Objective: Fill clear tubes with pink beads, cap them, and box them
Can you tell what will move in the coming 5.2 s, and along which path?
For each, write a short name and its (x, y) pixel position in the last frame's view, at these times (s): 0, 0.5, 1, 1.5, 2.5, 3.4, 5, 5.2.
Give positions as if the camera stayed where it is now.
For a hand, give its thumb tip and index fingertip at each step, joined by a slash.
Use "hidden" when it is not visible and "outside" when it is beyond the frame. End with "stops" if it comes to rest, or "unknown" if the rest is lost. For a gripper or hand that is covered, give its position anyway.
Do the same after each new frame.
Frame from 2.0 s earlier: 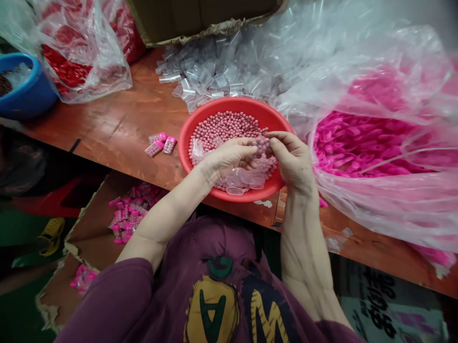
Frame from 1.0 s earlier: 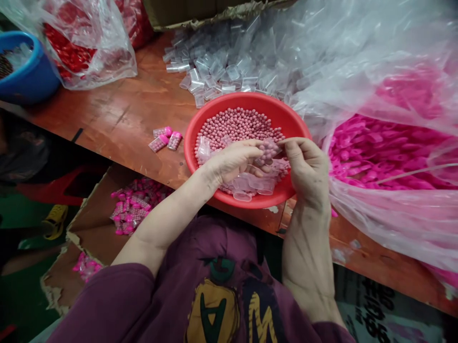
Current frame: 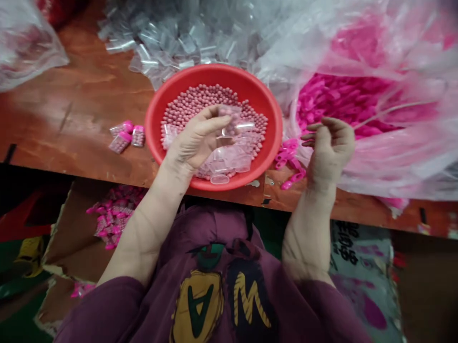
clear tube of pink beads: (229, 120) (240, 127) (249, 137) (240, 130) (234, 130) (237, 134) hidden hidden
pink flip cap: hidden hidden (266, 121) (245, 116) (236, 113) (245, 118) hidden hidden
left hand: (235, 117)/(231, 108) (242, 132)/(240, 121) (255, 138)/(256, 131) (247, 129)/(248, 125) (257, 119)/(248, 122) (255, 118)/(248, 123) unknown
right hand: (317, 129)/(320, 123) (277, 165)/(287, 160) (268, 132)/(265, 118) (254, 131)/(251, 121) (254, 124)/(242, 117) (229, 143)/(249, 107) (235, 131)/(240, 118) (250, 123)/(250, 112)

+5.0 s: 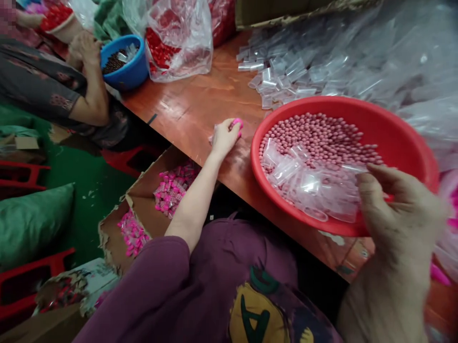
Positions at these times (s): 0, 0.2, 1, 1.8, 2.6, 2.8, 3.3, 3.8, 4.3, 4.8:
clear tube of pink beads: hidden hidden (327, 143) (326, 135) (354, 147) (368, 156) (351, 162) (345, 177) (335, 159) (354, 163)
right hand: (349, 176)/(361, 164) (385, 176)/(384, 163) (325, 158)/(319, 147) (336, 156)/(329, 152) (354, 172)/(341, 163) (392, 171)/(377, 156) outside/(450, 162) (376, 171)/(367, 163) outside/(455, 225) unknown

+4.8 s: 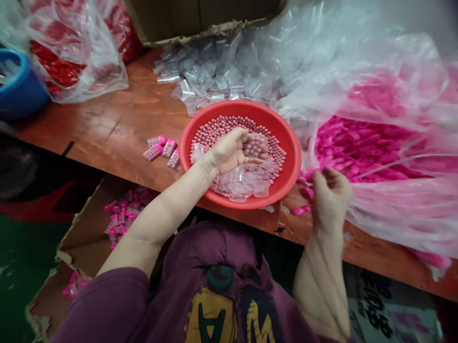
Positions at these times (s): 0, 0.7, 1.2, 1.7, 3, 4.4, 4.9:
clear tube of pink beads: (253, 146) (259, 150) (254, 151) (253, 147) (260, 155) (157, 128) (150, 137)
pink flip cap: hidden (263, 131) (260, 134) (256, 129) (274, 142) (164, 124) (152, 131)
left hand: (250, 131)/(269, 134) (265, 147)/(269, 147) (268, 140)/(267, 144) (263, 138)/(261, 142) (279, 140)/(272, 150) (160, 117)/(160, 113) (224, 160)/(230, 160)

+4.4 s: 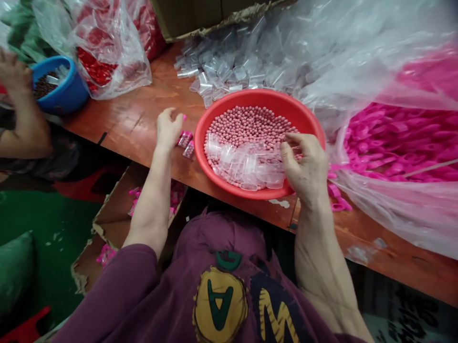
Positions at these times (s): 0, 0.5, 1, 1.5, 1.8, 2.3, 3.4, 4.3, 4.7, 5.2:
clear tube of pink beads: (176, 121) (169, 130) stops
pink flip cap: (182, 117) (172, 124) stops
clear tube of pink beads: hidden (253, 146) (267, 150) (260, 148) (269, 139) hidden (270, 149) (262, 147) (252, 147) (286, 152)
left hand: (179, 111)/(180, 106) (239, 152)/(245, 153) (258, 151)/(260, 142) (264, 153)/(266, 142) (268, 142)/(272, 132) (271, 127)/(275, 129) (265, 152)/(278, 147) (262, 142)/(270, 135) (264, 128)/(261, 137) (275, 155)/(293, 143)
right hand: (281, 144)/(281, 133) (263, 156)/(258, 156) (263, 159)/(274, 142) (260, 162)/(259, 148) (263, 153)/(263, 145) (257, 154)/(255, 162) (278, 146)/(273, 138) (331, 142)/(333, 131) (303, 188)/(301, 183) (297, 183)/(296, 182)

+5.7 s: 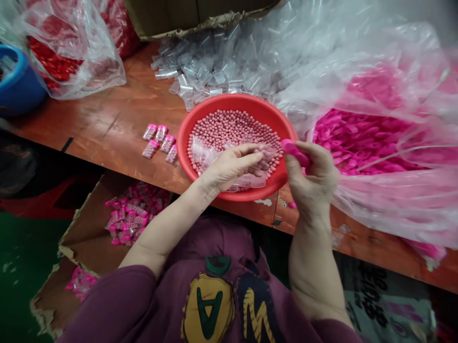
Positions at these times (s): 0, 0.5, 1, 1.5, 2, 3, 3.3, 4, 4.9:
clear tube of pink beads: (265, 155) (261, 158) (253, 158) (253, 158) (259, 169) (246, 148) (211, 149) (145, 153) (145, 153)
pink flip cap: (294, 152) (274, 149) (262, 150) (261, 150) (268, 164) (250, 138) (211, 141) (141, 146) (141, 146)
left hand: (267, 151)/(268, 149) (269, 153)/(267, 150) (261, 151)/(261, 146) (269, 148)/(263, 147) (288, 163)/(268, 165) (250, 131)/(248, 134) unknown
right hand: (285, 156)/(290, 145) (272, 152)/(270, 142) (265, 156)/(259, 152) (265, 158)/(259, 154) (276, 136)/(244, 134) (239, 156)/(251, 124) (260, 138)/(253, 134) (244, 146)/(240, 135) (241, 143)/(239, 151)

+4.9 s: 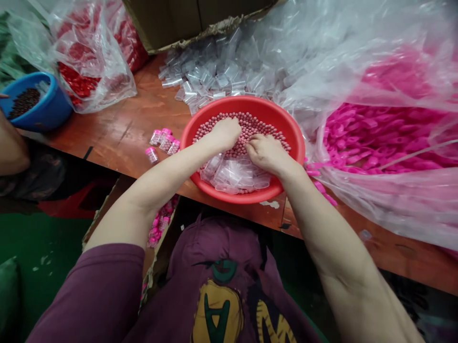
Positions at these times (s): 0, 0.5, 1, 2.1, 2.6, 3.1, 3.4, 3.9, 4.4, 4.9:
clear tube of pink beads: (244, 131) (243, 126) (253, 140) (259, 135) (271, 150) (263, 142) (249, 142) (249, 141) (255, 154) (257, 155)
pink flip cap: hidden hidden hidden hidden hidden hidden hidden (319, 167) (263, 143) (274, 147)
left hand: (230, 130)/(236, 132) (250, 136)/(250, 134) (251, 139)/(259, 134) (260, 136)/(264, 130) unknown
right hand: (245, 145)/(244, 152) (263, 136)/(259, 150) (264, 135)/(258, 128) (284, 129)/(281, 131) (269, 147)/(266, 144) unknown

